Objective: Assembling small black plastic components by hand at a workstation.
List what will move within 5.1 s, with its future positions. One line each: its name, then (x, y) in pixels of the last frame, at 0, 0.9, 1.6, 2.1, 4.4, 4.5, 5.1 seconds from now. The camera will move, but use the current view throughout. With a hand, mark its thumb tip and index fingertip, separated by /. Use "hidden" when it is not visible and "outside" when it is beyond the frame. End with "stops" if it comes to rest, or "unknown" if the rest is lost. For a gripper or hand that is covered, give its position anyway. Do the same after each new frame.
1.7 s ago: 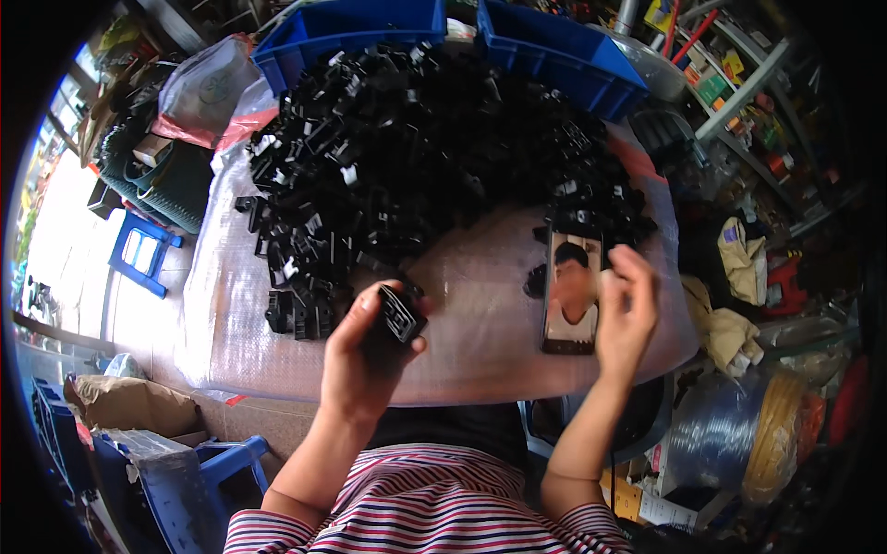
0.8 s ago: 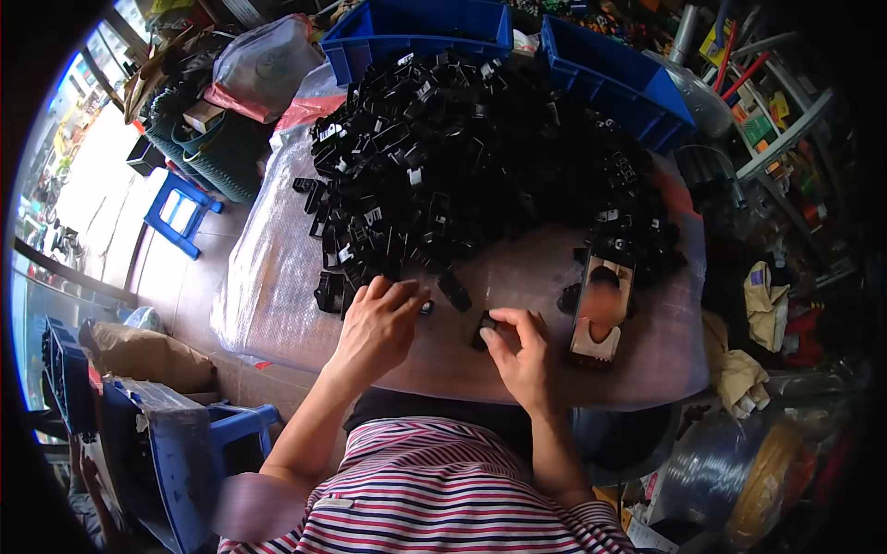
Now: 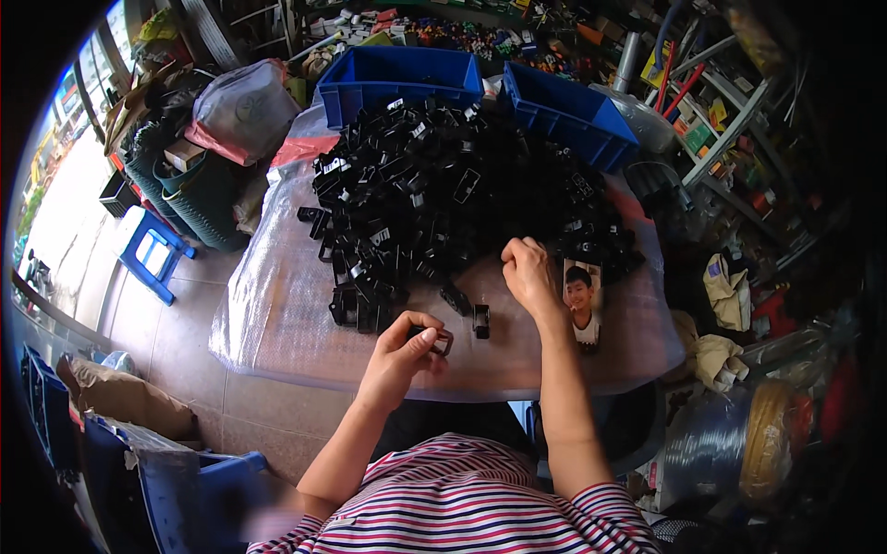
black plastic rectangular frame: (432, 341) (464, 355) (419, 320) (420, 309) (445, 322) (448, 322) (459, 338)
black plastic insert: (456, 298) (456, 298) (456, 298) (471, 292) (502, 345) stops
left hand: (432, 333)/(435, 326) (469, 372)/(473, 346) (428, 330)/(429, 310) (433, 320)/(438, 288) (441, 337)/(436, 313) (445, 337)/(439, 311) (464, 357)/(450, 331)
right hand: (514, 260)/(509, 253) (483, 370)/(482, 346) (504, 307)/(504, 293) (480, 293)/(486, 266) (591, 364)/(595, 354) (593, 364)/(596, 355) (592, 351)/(593, 344)

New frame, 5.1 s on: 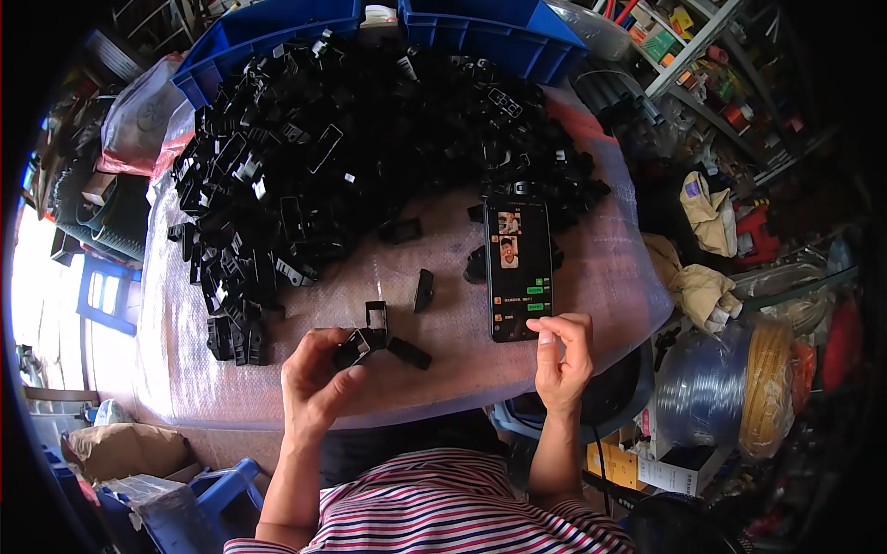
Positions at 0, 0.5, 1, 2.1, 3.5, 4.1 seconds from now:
right hand: (545, 327)/(544, 319) (569, 329)/(570, 319) (563, 323)/(563, 311) (531, 322)/(523, 309) (541, 315)/(534, 292) (530, 315)/(524, 297)

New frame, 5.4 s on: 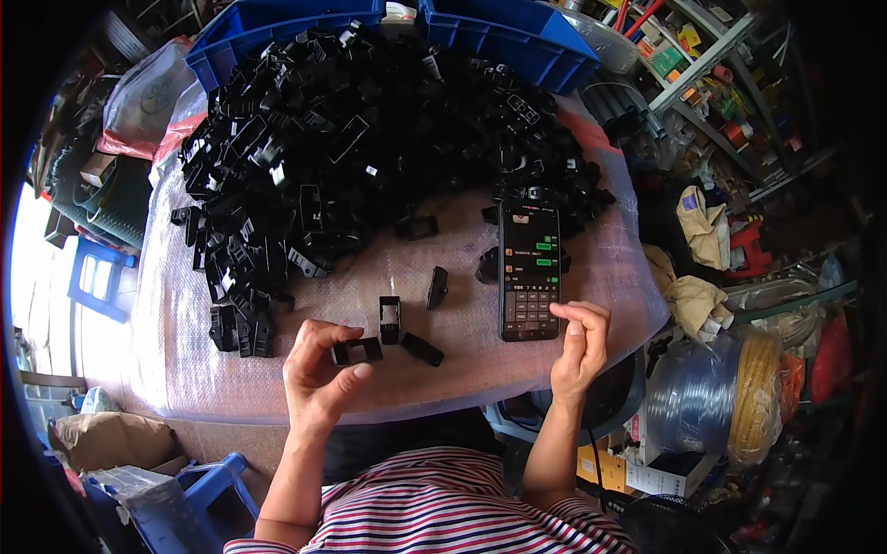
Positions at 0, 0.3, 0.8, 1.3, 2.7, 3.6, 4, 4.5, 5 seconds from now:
black plastic rectangular frame: (358, 352) (361, 354) (363, 355) (364, 356) (362, 354) (352, 327) (373, 341) (384, 384) (385, 332)
black plastic insert: (421, 349) (421, 349) (421, 349) (421, 349) (421, 349) (423, 345) (382, 348) (390, 383) hidden
black plastic insert: (438, 287) (438, 287) (438, 287) (438, 287) (438, 287) (438, 287) (438, 287) (438, 287) (444, 307)
left hand: (374, 371)/(355, 336) (377, 374)/(357, 339) (380, 375)/(358, 341) (378, 374)/(361, 339) (375, 372)/(358, 334) (352, 343)/(347, 299) (382, 368)/(377, 313) (391, 399)/(377, 361) (395, 342)/(377, 308)
right hand: (573, 321)/(564, 310) (554, 330)/(544, 321) (555, 321)/(545, 309) (549, 316)/(543, 304) (572, 306)/(561, 288) (432, 358)/(428, 333) (394, 357)/(382, 338) (404, 399)/(400, 365) (438, 318)/(450, 288)

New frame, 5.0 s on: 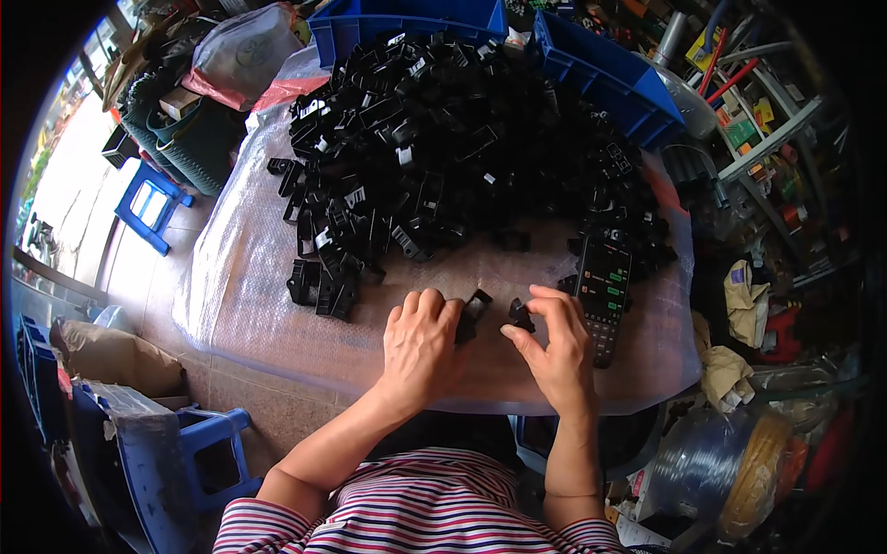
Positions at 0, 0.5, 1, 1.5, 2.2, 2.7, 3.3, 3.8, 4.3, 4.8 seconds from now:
black plastic rectangular frame: (459, 327) (442, 332) (439, 334) (384, 318) (390, 317) (409, 321) (423, 336) (422, 335) (411, 327) (370, 178)
black plastic rectangular frame: (475, 307) (474, 328) (466, 326) (422, 320) (435, 312) (451, 314) (459, 325) (460, 331) (453, 328) (395, 170)
black plastic insert: (521, 316) (494, 332) hidden hidden hidden hidden hidden hidden hidden hidden
black plastic insert: hidden hidden hidden hidden (569, 182) (514, 304) (489, 333) (488, 343) (469, 335) hidden
left hand: (465, 338)/(458, 303) (479, 351)/(475, 318) (471, 340)/(473, 310) (418, 316)/(418, 295) (426, 324)/(429, 288) (446, 328)/(447, 291) (461, 346)/(463, 303) (454, 342)/(462, 306) (444, 335)/(444, 304) (352, 146)/(383, 144)
right hand: (513, 325)/(533, 300) (489, 346)/(501, 324) (470, 352)/(476, 331) (467, 300)/(485, 265) (574, 190)/(568, 176) (516, 306)/(517, 276) (458, 345)/(482, 309) (454, 352)/(483, 320) (446, 346)/(466, 310) (521, 261)/(526, 228)

